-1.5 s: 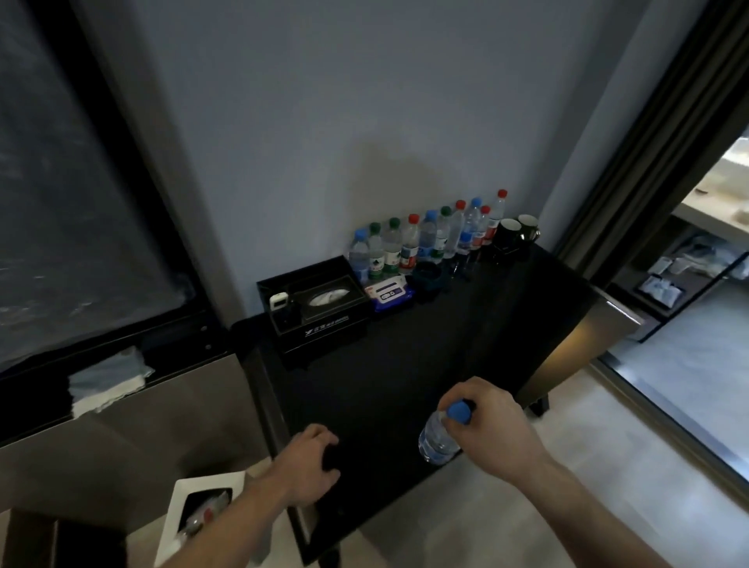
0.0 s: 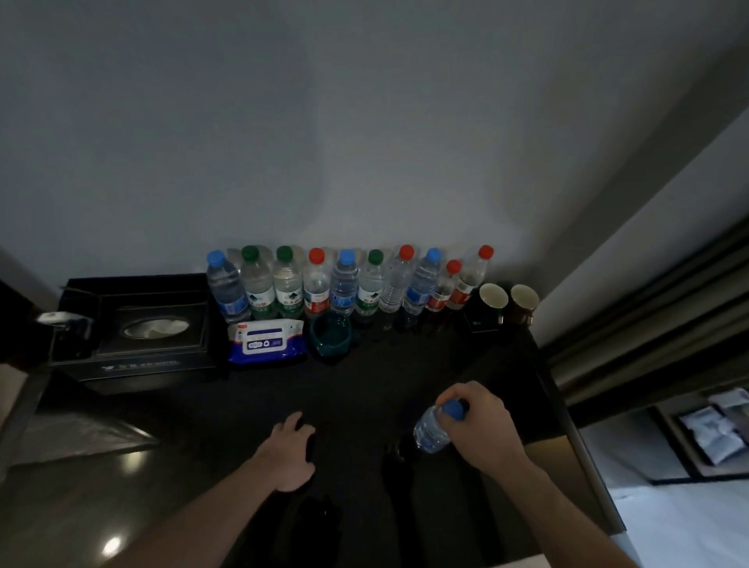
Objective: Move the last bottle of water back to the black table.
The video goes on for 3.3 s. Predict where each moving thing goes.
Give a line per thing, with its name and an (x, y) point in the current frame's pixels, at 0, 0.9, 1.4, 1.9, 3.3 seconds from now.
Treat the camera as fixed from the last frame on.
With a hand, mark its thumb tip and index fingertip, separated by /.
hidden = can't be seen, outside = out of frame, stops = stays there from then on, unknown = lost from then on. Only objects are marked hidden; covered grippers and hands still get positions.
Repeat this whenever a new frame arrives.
small clear water bottle with blue cap: (435, 429) (382, 316) (372, 313) stops
left hand: (308, 464)/(315, 422) (323, 448)/(314, 382) (323, 450)/(314, 381) (322, 450)/(314, 381) (326, 449)/(318, 374)
right hand: (439, 413)/(439, 403) (385, 301)/(379, 295) (373, 299)/(370, 289) (369, 301)/(373, 287) (484, 342)/(488, 322)

